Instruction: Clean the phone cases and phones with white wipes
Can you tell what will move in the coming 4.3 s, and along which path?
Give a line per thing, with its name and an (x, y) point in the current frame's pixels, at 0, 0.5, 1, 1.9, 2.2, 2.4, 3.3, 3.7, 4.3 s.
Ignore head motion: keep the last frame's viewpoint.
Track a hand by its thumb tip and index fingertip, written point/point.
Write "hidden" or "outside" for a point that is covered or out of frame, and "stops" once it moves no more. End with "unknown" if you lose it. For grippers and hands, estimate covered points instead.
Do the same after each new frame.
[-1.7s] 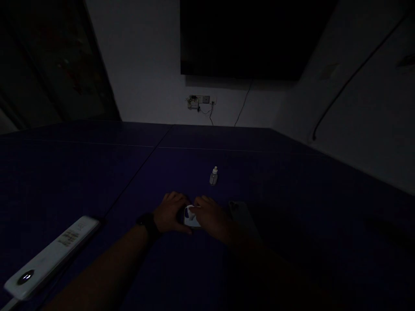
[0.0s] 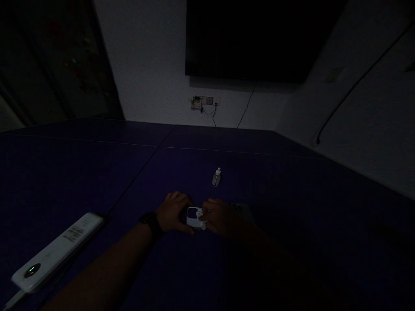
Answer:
white wipe: (201, 218) (200, 214) (201, 213) (202, 213) (204, 213) (207, 219) (205, 214) (211, 215) (205, 217)
right hand: (204, 222)/(200, 222) (207, 218)/(198, 216) (206, 215)/(203, 218) (209, 216)/(203, 217) (211, 216)/(204, 216) (210, 220)/(203, 220) (211, 218)/(205, 218) (218, 217)/(210, 216) (212, 217)/(205, 219)

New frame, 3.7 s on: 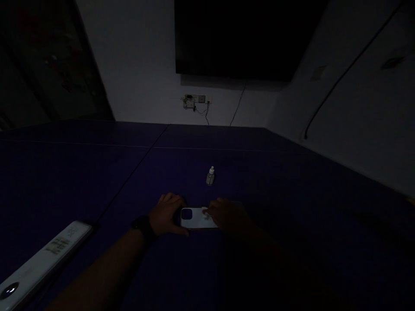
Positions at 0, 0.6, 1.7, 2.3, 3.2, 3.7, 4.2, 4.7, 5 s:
white wipe: (206, 214) (200, 217) (194, 215) (206, 218) (202, 219) (203, 213) (206, 215) (208, 219) (212, 216)
right hand: (213, 216)/(206, 216) (207, 217)/(200, 219) (199, 217)/(196, 218) (209, 219)/(203, 219) (207, 219)/(200, 218) (209, 215)/(202, 213) (210, 220)/(204, 218) (212, 218)/(205, 219) (214, 218)/(210, 221)

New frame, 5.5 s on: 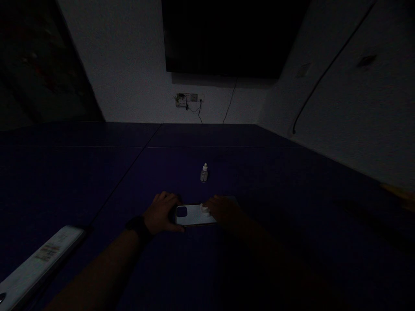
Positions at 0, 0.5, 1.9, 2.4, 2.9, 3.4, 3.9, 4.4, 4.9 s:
white wipe: (205, 208) (203, 221) (202, 212) (204, 212) (206, 219) (203, 218) (204, 213) (207, 214) (210, 218)
right hand: (210, 210)/(204, 210) (203, 219)/(197, 219) (205, 212)/(198, 212) (204, 212)/(203, 213) (206, 218)/(203, 218) (204, 218)/(204, 219) (206, 213)/(206, 215) (207, 214)/(207, 217) (210, 218)/(207, 221)

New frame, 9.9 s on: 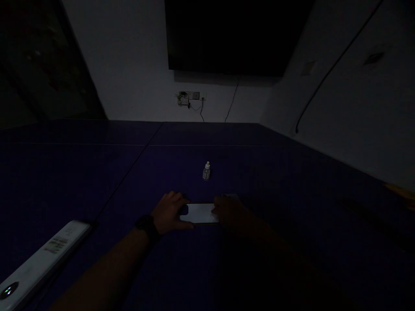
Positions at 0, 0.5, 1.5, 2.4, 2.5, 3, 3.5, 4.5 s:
white wipe: (215, 214) (212, 205) (211, 215) (208, 217) (206, 208) (205, 208) (205, 217) (199, 217)
right hand: (214, 211)/(215, 213) (213, 208)/(213, 209) (213, 214)/(210, 214) (211, 215)/(204, 215) (211, 211)/(203, 211) (209, 213)/(202, 213) (208, 217)/(200, 217) (203, 217)/(196, 218)

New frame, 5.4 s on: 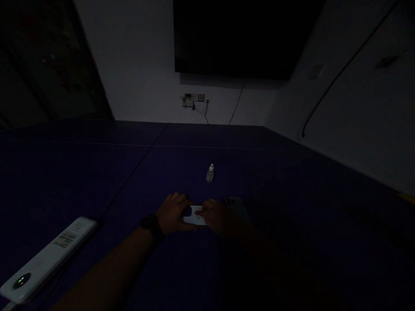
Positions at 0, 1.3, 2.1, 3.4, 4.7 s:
white wipe: (199, 216) (199, 216) (199, 214) (192, 209) hidden

